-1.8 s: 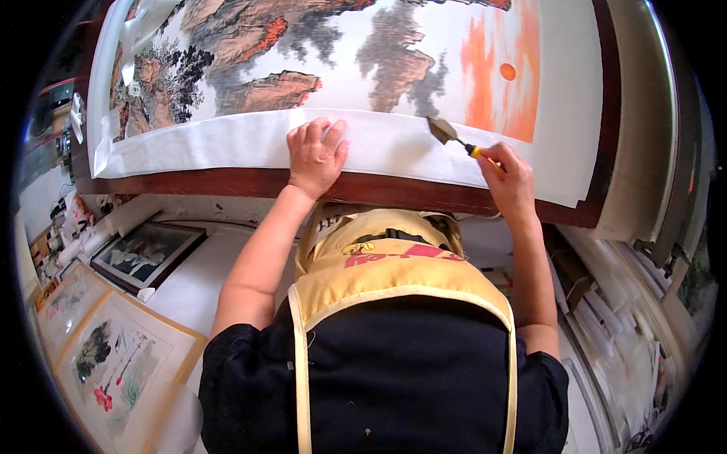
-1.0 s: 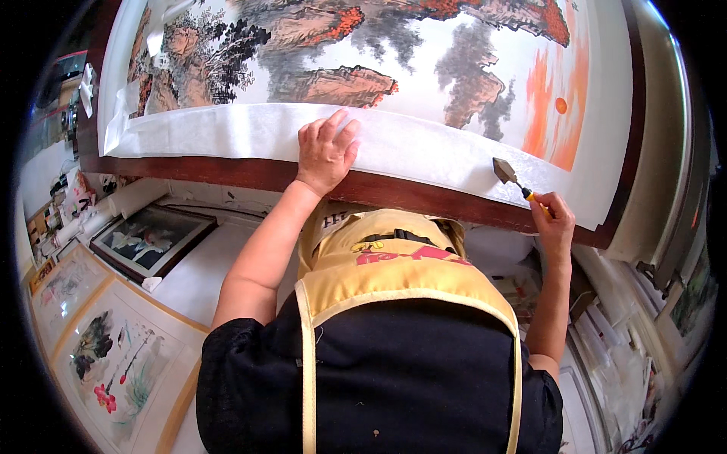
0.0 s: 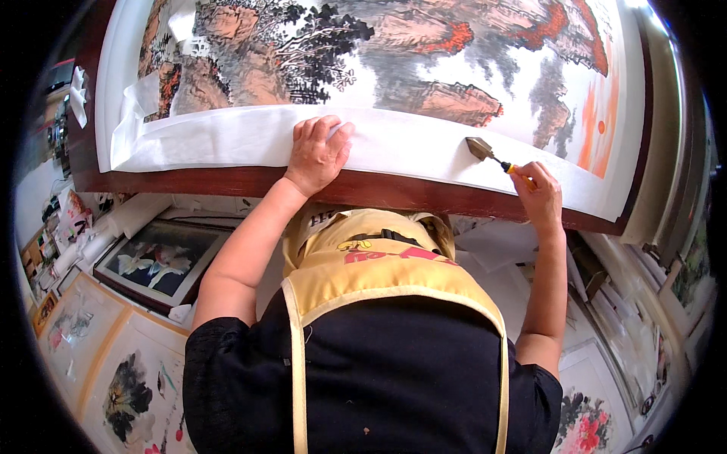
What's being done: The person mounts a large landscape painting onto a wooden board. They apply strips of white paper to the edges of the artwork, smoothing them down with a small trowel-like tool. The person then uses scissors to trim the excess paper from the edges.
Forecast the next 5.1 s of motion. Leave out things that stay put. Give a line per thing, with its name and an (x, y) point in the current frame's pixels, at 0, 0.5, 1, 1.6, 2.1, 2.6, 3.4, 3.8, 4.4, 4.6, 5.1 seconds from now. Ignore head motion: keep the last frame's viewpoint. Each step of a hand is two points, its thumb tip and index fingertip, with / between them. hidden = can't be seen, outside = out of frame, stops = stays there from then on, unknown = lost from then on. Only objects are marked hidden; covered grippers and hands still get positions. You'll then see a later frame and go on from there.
small trowel-like iron with yellow handle: (500, 162) (500, 161) (412, 140) (404, 144) (400, 147) (402, 146) (287, 120) (314, 114) (338, 144) (309, 137) (249, 132)
left hand: (347, 145)/(353, 126) (330, 141)/(331, 118) (329, 142)/(328, 119) (253, 143)/(253, 115) (243, 143)/(238, 119) (240, 141)/(234, 118) (226, 147)/(219, 122) (205, 148)/(199, 124) (199, 147)/(194, 122) stops
right hand: (515, 174)/(520, 174) (515, 175)/(521, 174) (435, 150)/(445, 146) (413, 164)/(419, 165) (409, 168)/(416, 170) (419, 159)/(426, 158) (302, 132)/(309, 129) (320, 134)/(327, 134) (351, 160)/(355, 157) (322, 149)/(329, 144) (260, 137)/(268, 136)

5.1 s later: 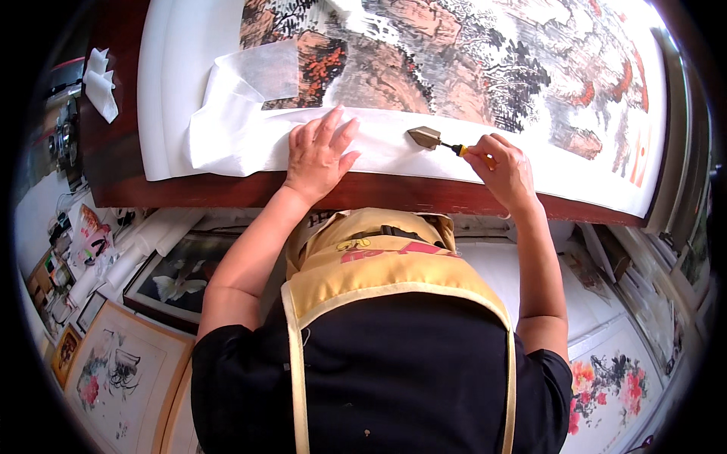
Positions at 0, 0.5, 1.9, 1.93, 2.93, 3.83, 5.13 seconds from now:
small trowel-like iron with yellow handle: (450, 146) (401, 135) (426, 154) (422, 156) (397, 151) (339, 131) (280, 124)
left hand: (353, 153)/(358, 122) (347, 153)/(350, 122) (285, 154)/(283, 132) (282, 154)/(279, 131) (265, 155)/(264, 129) (256, 155)/(253, 128) (255, 153)/(249, 125)
right hand: (470, 156)/(479, 156) (422, 147)/(432, 146) (446, 172)/(451, 168) (441, 173)/(447, 168) (416, 163)/(426, 163) (357, 143)/(370, 142) (294, 136)/(307, 137)

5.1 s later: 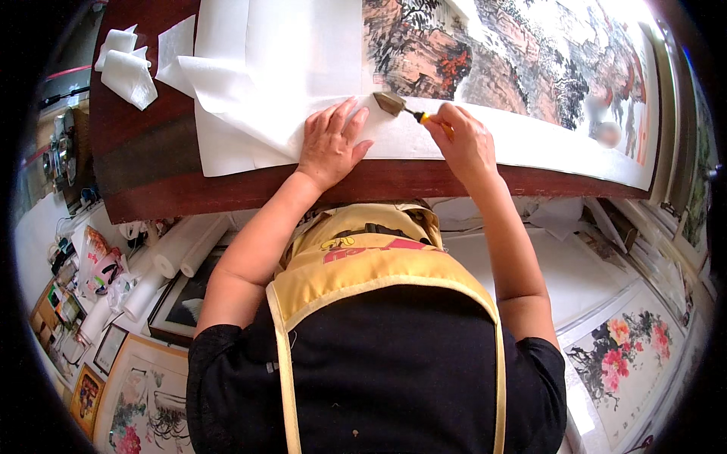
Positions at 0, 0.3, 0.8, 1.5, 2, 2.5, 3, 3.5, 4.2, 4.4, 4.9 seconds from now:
small trowel-like iron with yellow handle: (412, 112) (417, 151) (436, 168) (488, 135) (488, 187) (557, 250) (607, 227) (610, 163) (606, 182) (612, 176) (625, 172)
left hand: (367, 142)/(367, 111) (367, 142)/(366, 111) (368, 143)/(368, 109) (298, 166)/(274, 143) (264, 143)/(252, 116) (474, 196)/(495, 175) (554, 190)/(572, 174) (590, 183)/(602, 167) (606, 182)/(612, 166) (609, 181)/(615, 166) (615, 176)/(624, 163)
right hand: (431, 125)/(443, 126) (432, 163)/(443, 164) (453, 182)/(462, 183) (481, 161)/(491, 156) (483, 210)/(491, 211) (555, 266)/(554, 265) (610, 246)/(609, 247) (624, 179)/(625, 182) (622, 196)/(624, 197) (629, 193)/(630, 194) (639, 188)/(639, 190)

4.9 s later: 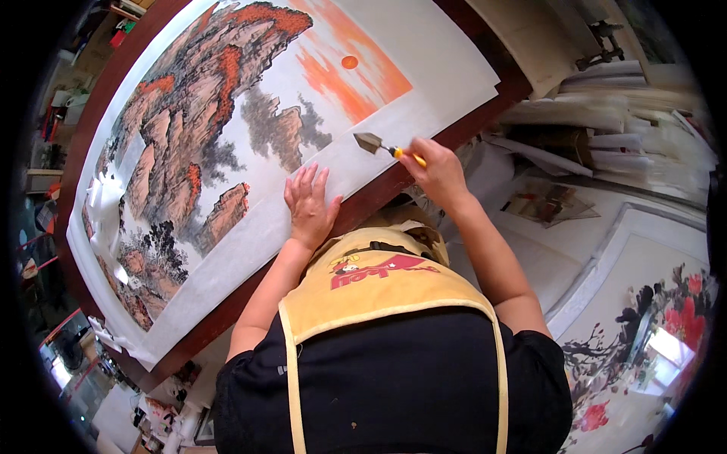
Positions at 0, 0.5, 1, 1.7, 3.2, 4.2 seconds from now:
small trowel-like iron with yellow handle: (386, 149) (396, 126) (423, 104) (503, 63) (509, 79) (509, 79)
left hand: (338, 199)/(325, 171) (358, 181)/(339, 158) (375, 178)/(356, 153) (374, 179)/(351, 151) (314, 217)/(321, 226) (379, 208)/(340, 210)
right hand: (403, 159)/(413, 156) (410, 130)/(416, 125) (439, 109)/(446, 105) (502, 76)/(511, 69) (538, 113)/(537, 116) (490, 89)/(487, 90)

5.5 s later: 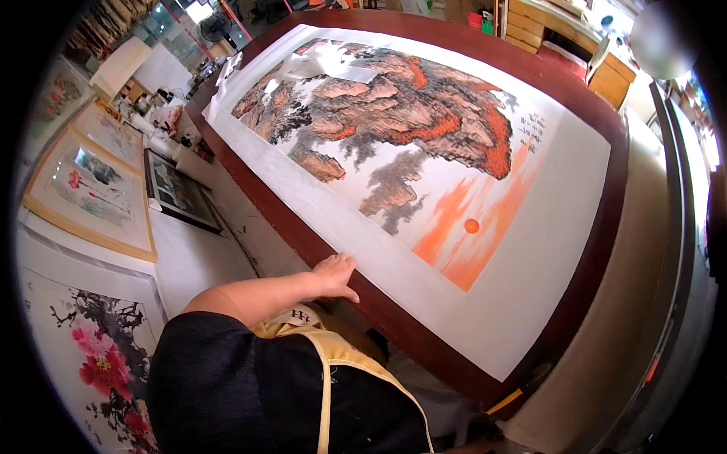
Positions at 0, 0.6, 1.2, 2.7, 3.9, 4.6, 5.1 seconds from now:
black-handled scissors: hidden hidden (239, 189) (202, 154) (214, 148) stops
left hand: (355, 299)/(347, 267) (288, 252)/(283, 252) (204, 182)/(205, 185) (214, 121)/(215, 119) stops
right hand: (495, 404)/(497, 402) (352, 336)/(362, 330) (235, 206)/(243, 204) (187, 157)/(193, 167) (200, 152)/(203, 160) stops

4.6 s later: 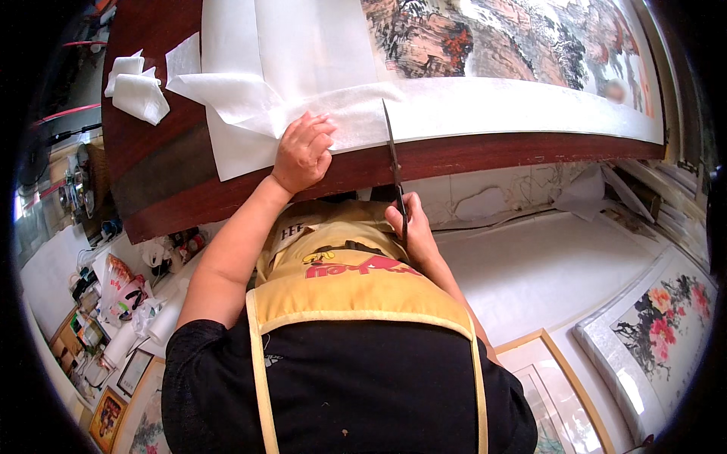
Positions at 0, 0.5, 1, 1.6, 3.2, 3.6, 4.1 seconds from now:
black-handled scissors: (396, 170) (394, 168) (396, 169) (393, 157) (208, 129) (135, 158) (132, 148)
loose length of white border strip: (257, 106) (257, 104) (256, 103) (253, 102) (116, 154) stops
left hand: (323, 145)/(329, 142) (322, 146)/(328, 143) (323, 146)/(328, 142) (322, 147)/(328, 144) (183, 144)/(195, 128) (144, 152)/(148, 152) (138, 151)/(136, 158)
right hand: (385, 209)/(396, 209) (383, 206)/(396, 210) (385, 201)/(396, 212) (383, 185)/(393, 199) (248, 179)/(233, 155) (236, 160)/(213, 129) (337, 137)/(332, 121)

